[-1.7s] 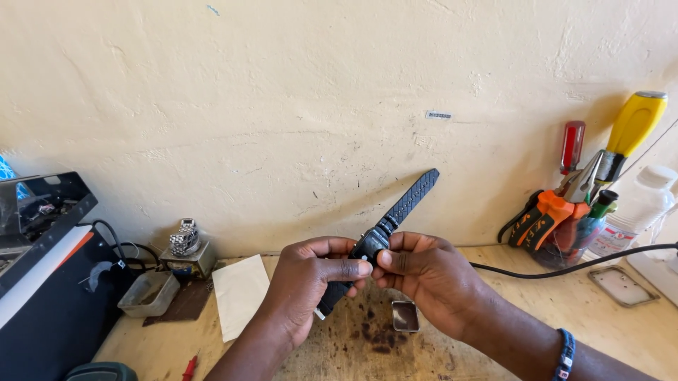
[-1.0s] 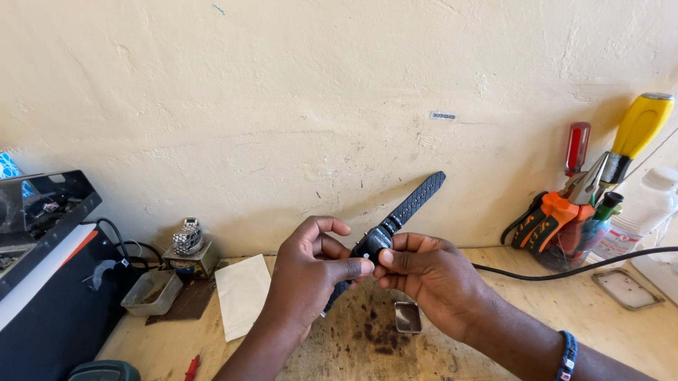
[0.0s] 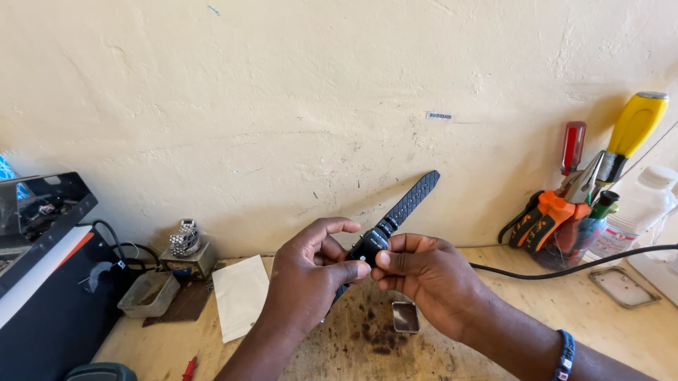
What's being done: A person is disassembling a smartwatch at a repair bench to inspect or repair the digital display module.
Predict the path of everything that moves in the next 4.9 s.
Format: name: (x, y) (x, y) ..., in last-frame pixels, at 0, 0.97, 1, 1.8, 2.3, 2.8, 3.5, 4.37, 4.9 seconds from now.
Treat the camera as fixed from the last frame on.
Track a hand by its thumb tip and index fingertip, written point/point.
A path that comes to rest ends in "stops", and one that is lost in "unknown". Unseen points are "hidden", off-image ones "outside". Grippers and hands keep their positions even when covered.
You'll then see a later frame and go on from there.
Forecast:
left hand: (365, 268)/(362, 228) (367, 268)/(362, 237) (368, 267)/(361, 236) (354, 261)/(359, 254) (368, 264)/(360, 253) (367, 271)/(359, 259) (369, 273)/(358, 263) (364, 278)/(357, 238) (362, 270)/(355, 238)
right hand: (380, 255)/(386, 253) (384, 255)/(388, 250) (385, 255)/(390, 248) (379, 279)/(367, 239) (379, 267)/(368, 247) (377, 265)/(369, 255) (375, 267)/(367, 259) (381, 252)/(375, 256) (380, 252)/(376, 257)

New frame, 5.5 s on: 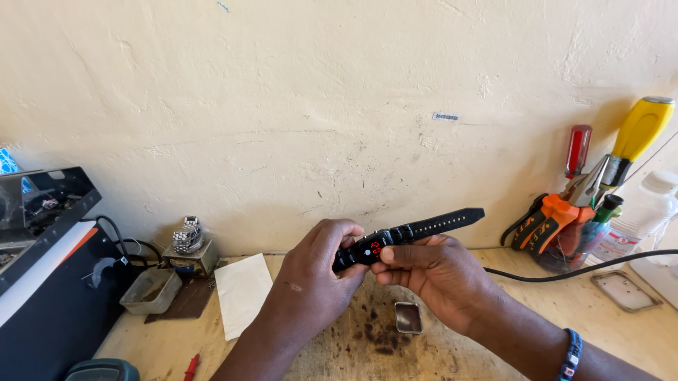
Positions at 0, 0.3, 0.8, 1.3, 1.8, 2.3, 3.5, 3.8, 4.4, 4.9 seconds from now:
black smartwatch with strap: (372, 248) (371, 249) (371, 247) (371, 248) (368, 251) (370, 249) (368, 254) (369, 252) (371, 245) (375, 268)
left hand: (360, 269)/(358, 233) (362, 269)/(362, 236) (360, 268)/(356, 230) (361, 268)/(358, 233) (356, 267)/(363, 240) (361, 268)/(356, 236) (359, 272)/(359, 249) (360, 270)/(356, 246) (359, 263)/(357, 235) (359, 261)/(370, 265)
right hand: (383, 252)/(380, 257) (382, 253)/(377, 256) (383, 253)/(379, 255) (383, 252)/(378, 256) (381, 256)/(377, 258) (383, 252)/(380, 257) (380, 257)/(375, 257) (380, 255)/(376, 255) (387, 250)/(381, 246) (386, 276)/(376, 259)

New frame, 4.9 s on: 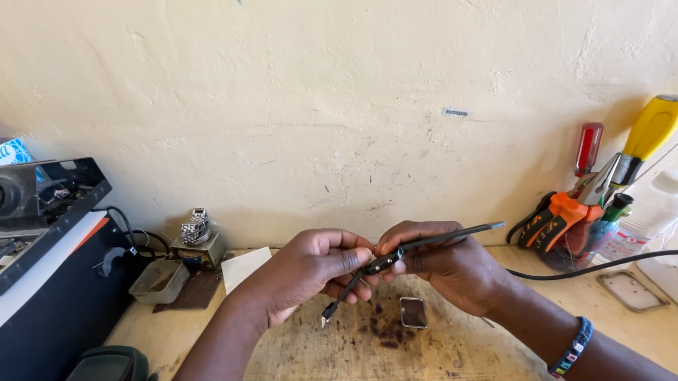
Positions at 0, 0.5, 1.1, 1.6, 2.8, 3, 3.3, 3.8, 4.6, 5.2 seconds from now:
black smartwatch with strap: (381, 262) (382, 270) (373, 277) (369, 280) (369, 289) (369, 289) (369, 290) (367, 293) (362, 298) (359, 306)
small black display module: hidden (381, 267) (373, 277) (368, 280) (370, 288) (370, 288) (371, 290) (370, 291) (375, 273) (386, 252)
left hand: (367, 256)/(377, 259) (369, 268)/(383, 263) (362, 276)/(377, 277) (359, 275)/(369, 271) (362, 280)/(370, 275) (363, 280)/(373, 278) (363, 283)/(373, 276) (359, 284)/(374, 276) (361, 276)/(374, 280) (369, 277)/(374, 287)
right hand: (393, 270)/(383, 254) (395, 263)/(380, 246) (406, 259)/(403, 252) (430, 238)/(436, 213) (368, 299)/(379, 297) (371, 301)/(382, 296) (369, 304)/(382, 292) (369, 300)/(383, 294) (382, 263)/(375, 260) (396, 252)/(394, 249)

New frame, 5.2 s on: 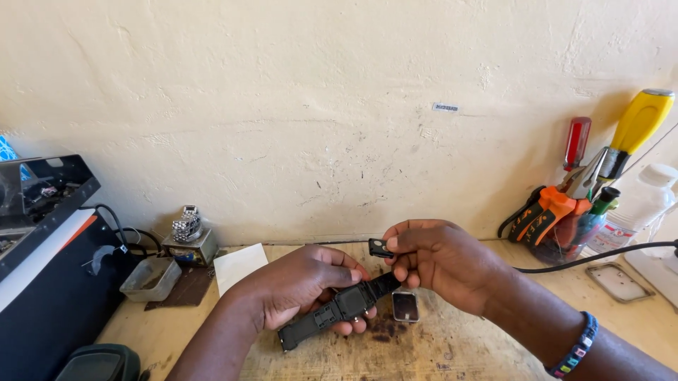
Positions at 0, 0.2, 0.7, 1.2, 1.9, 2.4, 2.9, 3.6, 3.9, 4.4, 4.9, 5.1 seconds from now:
black smartwatch with strap: (354, 302) (355, 307) (353, 306) (322, 289) (331, 263) (303, 270) (306, 276) (315, 282) (330, 311) (337, 313) stops
small black display module: (380, 248) (385, 241) (385, 240) (405, 237) (403, 272) hidden hidden hidden (442, 317) stops
left hand: (364, 273)/(369, 283) (365, 280)/(369, 289) (366, 279)/(369, 290) (341, 276)/(341, 279) (341, 267)/(341, 249) (314, 260)/(326, 255) (323, 263)/(328, 260) (331, 270)/(336, 268) (351, 305)/(358, 295) (359, 303)/(367, 296) (370, 245)/(377, 249) (374, 241)/(380, 250)
right hand: (391, 248)/(389, 245) (396, 242)/(394, 239) (396, 243)/(393, 237) (415, 236)/(412, 233) (413, 269)/(408, 268) (352, 298)/(355, 305) (339, 301)/(335, 307) (351, 324)/(357, 330) (370, 249)/(368, 255) (389, 239)/(387, 245) (377, 241)/(371, 243) (381, 242)/(376, 241)

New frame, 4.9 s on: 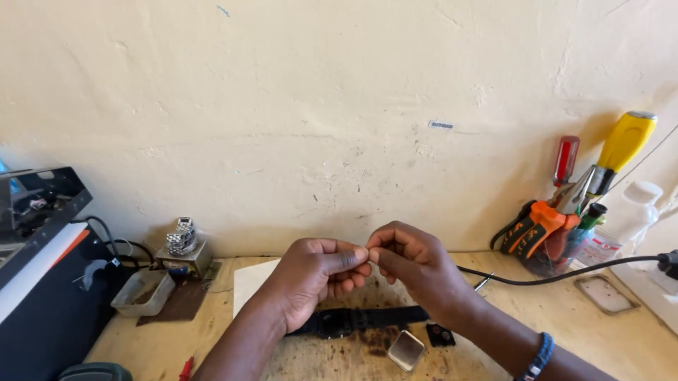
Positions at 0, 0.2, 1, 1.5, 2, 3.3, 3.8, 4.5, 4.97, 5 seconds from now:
small black-handled pliers: (512, 225) (512, 225) hidden hidden hidden (504, 200) (494, 212) (422, 261) (403, 221) (401, 225)
tiny metal watch part: (368, 250) (372, 251) hidden hidden hidden (357, 235) (354, 232) (366, 239) stops
left hand: (365, 257)/(372, 261) (369, 253)/(375, 262) (366, 248)/(369, 263) (363, 248)/(368, 261) (364, 247)/(367, 259) (355, 239)/(360, 247) (351, 235)/(356, 244) (364, 241)/(369, 247) stops
right hand: (371, 253)/(366, 255) (376, 254)/(371, 253) (480, 237)/(471, 246) (491, 255)/(487, 246) (500, 232)/(513, 213) (500, 209)/(499, 204) (493, 219)/(497, 214) (420, 255)/(422, 233) (393, 234)/(398, 245) (386, 236)/(398, 244)

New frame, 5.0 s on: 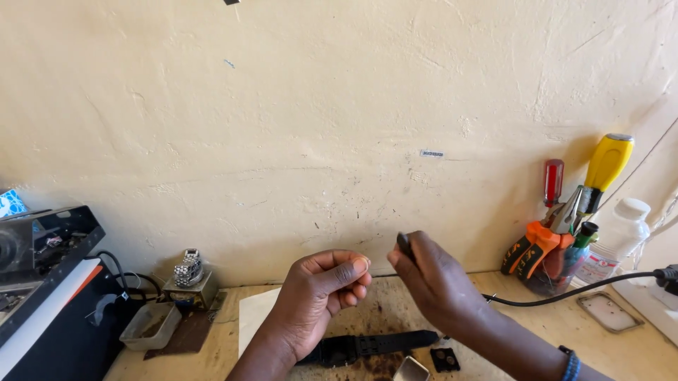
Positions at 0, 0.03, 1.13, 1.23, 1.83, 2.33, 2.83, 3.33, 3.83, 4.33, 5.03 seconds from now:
small black-handled pliers: (404, 244) (402, 248) (387, 272) (388, 271) (389, 273) (391, 274) (395, 280) (399, 281) (400, 276) (404, 278) (405, 281)
tiny metal watch part: (368, 260) (368, 260) (382, 269) (381, 269) (382, 267) (381, 267) (384, 272) (385, 273) (384, 271) (384, 272) (389, 276)
left hand: (365, 265)/(369, 268) (365, 264)/(369, 268) (379, 278)/(380, 266) (380, 278)/(379, 266) (379, 274)/(379, 263) (378, 274)/(378, 263) (380, 279)/(381, 270) (384, 280)/(385, 273) (377, 273)/(382, 265) stops
right hand: (395, 257)/(401, 267) (389, 259)/(400, 267) (391, 280)/(377, 255) (390, 279)/(378, 255) (388, 284)/(379, 265) (386, 282)/(411, 301) (392, 286)/(414, 303) (391, 284)/(418, 300) (381, 283)/(400, 308) (389, 281)/(414, 301) (390, 284)/(412, 302)

